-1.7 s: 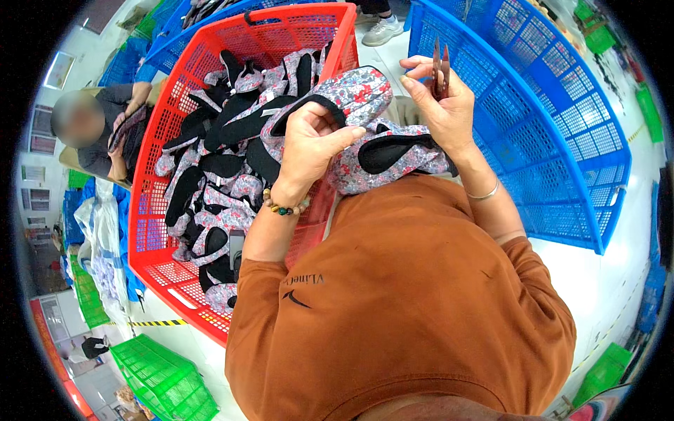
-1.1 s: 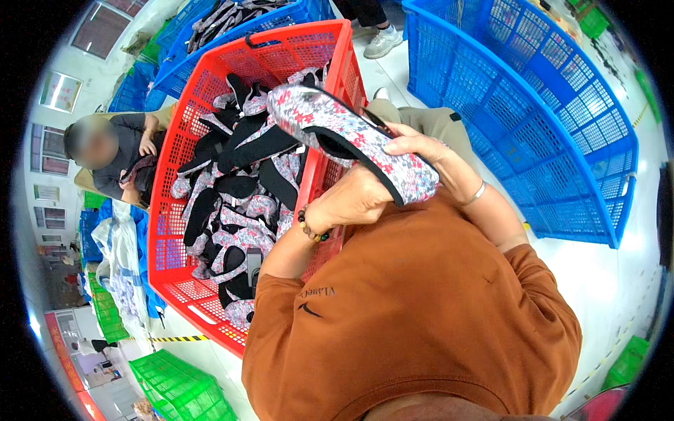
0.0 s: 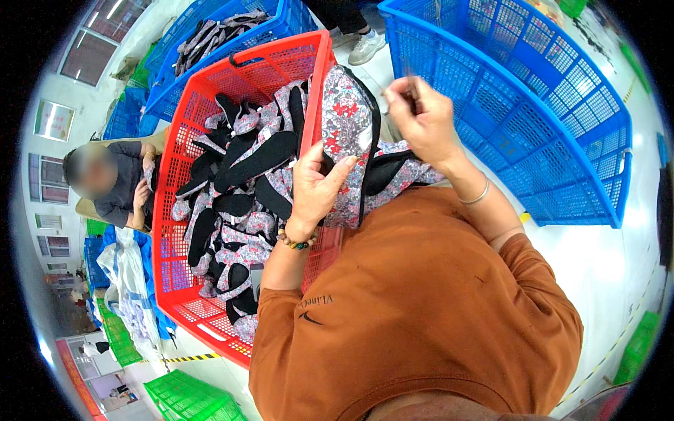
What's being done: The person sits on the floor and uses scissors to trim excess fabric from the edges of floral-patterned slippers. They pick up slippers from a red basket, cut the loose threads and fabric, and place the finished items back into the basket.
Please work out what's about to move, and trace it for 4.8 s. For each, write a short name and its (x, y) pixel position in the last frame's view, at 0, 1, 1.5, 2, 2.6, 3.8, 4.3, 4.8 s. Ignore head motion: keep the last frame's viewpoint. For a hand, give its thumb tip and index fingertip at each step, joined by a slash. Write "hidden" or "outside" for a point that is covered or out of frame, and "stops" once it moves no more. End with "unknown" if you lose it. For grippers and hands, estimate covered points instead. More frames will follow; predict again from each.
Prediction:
thread snips: (408, 100) (385, 113) (394, 99) (404, 84) (393, 101) (406, 97) (431, 78) (429, 86)
floral slipper with black sole: (348, 142) (340, 147) (349, 141) (348, 126) (333, 130) (336, 131) (323, 135) (319, 137)
left hand: (353, 159)/(352, 141) (347, 156)/(344, 140) (355, 160)/(353, 147) (347, 168)/(350, 158) (324, 151)/(333, 127) (340, 150)/(336, 131) (346, 151)/(348, 137) (342, 149)/(343, 136)
right hand: (386, 96)/(391, 92) (380, 132)/(401, 114) (403, 110)/(400, 109) (384, 131)/(385, 77) (369, 120)/(379, 107) (398, 108)/(406, 105) (413, 86)/(417, 79) (404, 103)/(407, 105)

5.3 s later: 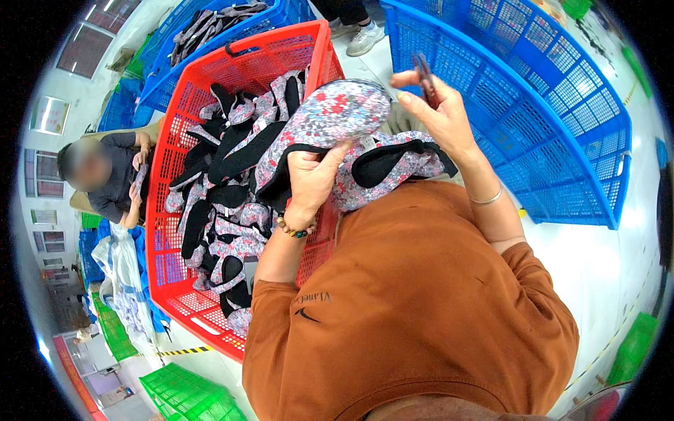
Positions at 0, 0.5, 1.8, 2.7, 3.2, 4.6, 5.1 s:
thread snips: (425, 81) (385, 101) (384, 114) (395, 124) (446, 91) (425, 101) (405, 94)
floral slipper with black sole: (319, 128) (311, 136) (278, 161) (295, 144) (367, 147) hidden hidden
floral slipper with black sole: (385, 168) (385, 168) (385, 168) (385, 168) (385, 168) (377, 159) (371, 145)
left hand: (347, 143)/(350, 131) (331, 137)/(329, 121) (344, 154)/(343, 136) (355, 144)/(357, 134) (307, 179)/(308, 154) (357, 144)/(358, 141) (353, 144)/(344, 136)
right hand: (399, 98)/(397, 80) (384, 134)/(383, 107) (389, 124)/(401, 118) (385, 130)/(388, 115) (436, 110)/(437, 106) (413, 107)/(415, 110) (391, 119)/(393, 111)

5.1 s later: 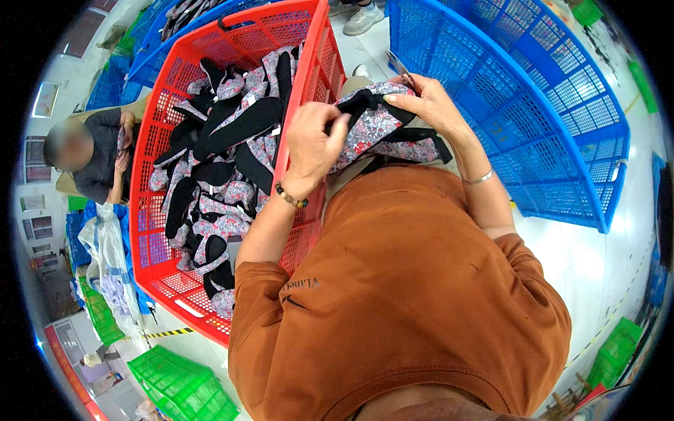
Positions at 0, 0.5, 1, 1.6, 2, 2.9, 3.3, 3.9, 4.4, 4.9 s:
thread snips: (404, 74) (389, 77) (380, 108) (364, 116) (369, 118) (414, 68) (370, 118) (396, 81) (393, 111) (404, 69)
floral slipper with black sole: (363, 124) (362, 130) (319, 102) (325, 108) (328, 111) (343, 119) (340, 115) (339, 111) (325, 109) (340, 110)
left hand: (345, 122)/(336, 114) (352, 104)/(372, 99) (301, 99)/(330, 85) (321, 109)/(347, 101) (324, 113)/(343, 115) (311, 102)/(334, 96) (310, 101)/(323, 100) (309, 101)/(333, 89) (279, 98)/(300, 75) (302, 103)/(337, 86)
right hand: (388, 98)/(390, 90) (382, 93)/(377, 87) (385, 121)/(398, 111) (367, 128)/(388, 119) (370, 129)/(393, 122) (406, 76)/(430, 87) (370, 132)/(390, 118) (395, 94)/(403, 97) (373, 112)/(378, 108) (398, 83)/(384, 80)

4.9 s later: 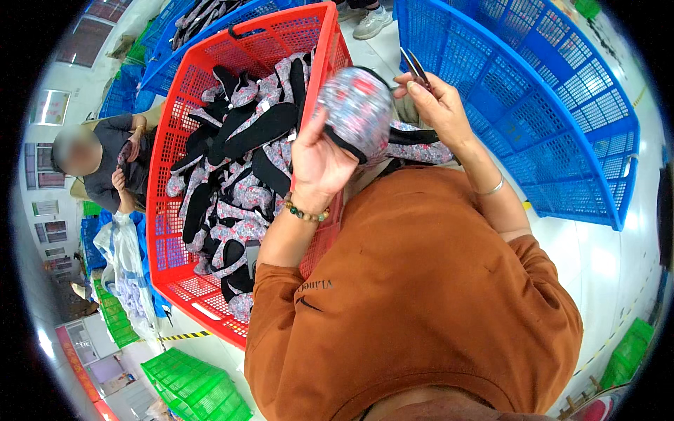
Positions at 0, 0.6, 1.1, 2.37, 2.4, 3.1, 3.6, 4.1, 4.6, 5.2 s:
thread snips: (416, 72) (386, 99) (409, 89) (438, 100) (438, 99) (397, 114) (396, 125) (399, 127) stops
floral slipper with black sole: (356, 114) (377, 136) (375, 132) (397, 131) (397, 130) (358, 172) (360, 174) (363, 168) stops
left hand: (318, 107)/(351, 91) (404, 184)/(401, 123) (408, 166)/(404, 131) (392, 142)/(385, 135) (392, 144)/(382, 134) (369, 145)/(371, 136) (367, 148)/(376, 137) (368, 137)/(373, 132) stops
right hand: (411, 86)/(397, 83) (401, 94)/(384, 106) (420, 108)/(403, 95) (420, 110)/(428, 107) (421, 109)/(430, 106) (396, 136)/(395, 116) (387, 139)/(387, 130) (409, 117)/(416, 116) (402, 139)/(424, 128) (405, 142)/(428, 130)

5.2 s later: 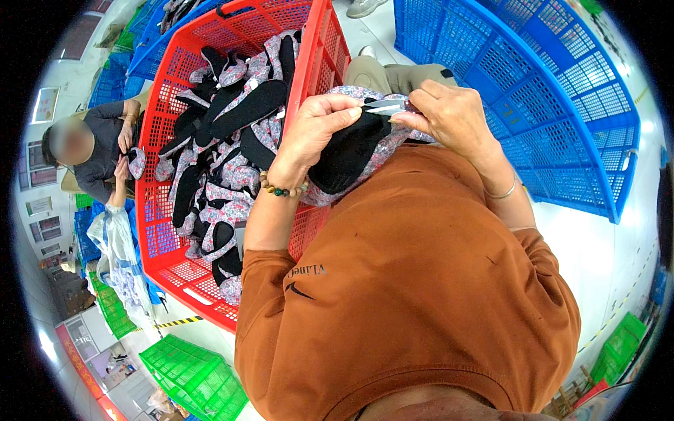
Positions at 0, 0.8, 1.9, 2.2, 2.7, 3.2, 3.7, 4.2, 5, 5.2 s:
thread snips: (394, 106) (373, 70) (351, 41) (333, 46) (332, 70) (338, 73) (330, 74) (334, 71) (356, 41) (354, 57)
floral slipper with black sole: (350, 143) (343, 108) (346, 101) (332, 100) (332, 101) (334, 100) (336, 102) (338, 103) (345, 82) (356, 97)
left hand: (358, 111)/(364, 109) (325, 86)/(329, 77) (313, 91)/(319, 82) (303, 81)/(304, 73) (299, 80)/(304, 68) (299, 82)/(304, 71) (305, 84)/(310, 72) (308, 86)/(312, 73) (315, 85)/(287, 56) (307, 87)/(303, 57)
right hand: (398, 118)/(423, 107) (369, 82)/(378, 55) (345, 59)/(344, 65) (332, 65)/(357, 59) (333, 88)/(354, 68) (337, 91)/(358, 71) (333, 88)/(356, 74) (336, 83)/(357, 75) (346, 55)/(350, 40) (348, 81)/(351, 63)

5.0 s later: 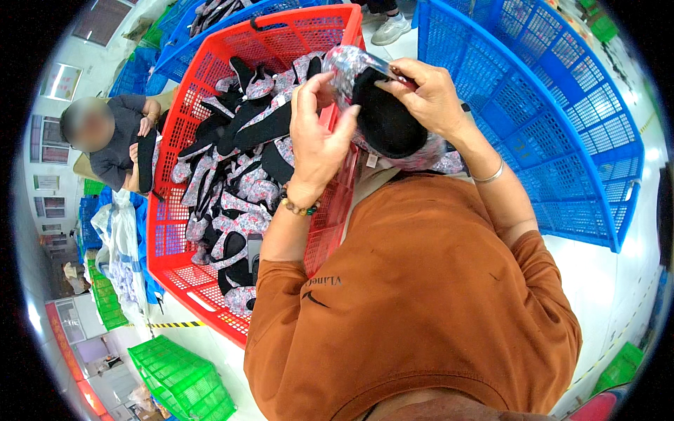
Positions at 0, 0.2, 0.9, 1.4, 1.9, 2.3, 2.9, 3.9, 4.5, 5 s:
thread snips: (394, 74) (391, 88) (381, 96) (382, 83) (442, 83) (455, 72) (487, 72) hidden hidden (447, 138)
floral slipper with black sole: (381, 111) (389, 126) (381, 139) (380, 142) (369, 108) (380, 84) (368, 107) hidden hidden hidden
floral slipper with black sole: (444, 162) (444, 162) (444, 162) (444, 162) (444, 162) (444, 162) (444, 162) (444, 162) (421, 143) (420, 142)
left hand: (353, 110)/(331, 79) (346, 111)/(346, 83) (339, 118)/(351, 114) (337, 108)/(350, 103) (280, 91)/(290, 85) (312, 96)/(290, 71) (305, 80)/(307, 83) (307, 114)/(304, 113) (443, 158)/(439, 146) (415, 129)/(410, 125)
right hand: (384, 86)/(389, 72) (384, 110)/(387, 93) (384, 129)/(369, 110) (388, 117)/(370, 108) (437, 98)/(430, 97) (451, 79)/(453, 89) (477, 74)/(468, 82) (432, 142)/(436, 134) (467, 113)/(474, 119) (442, 152)/(448, 158)

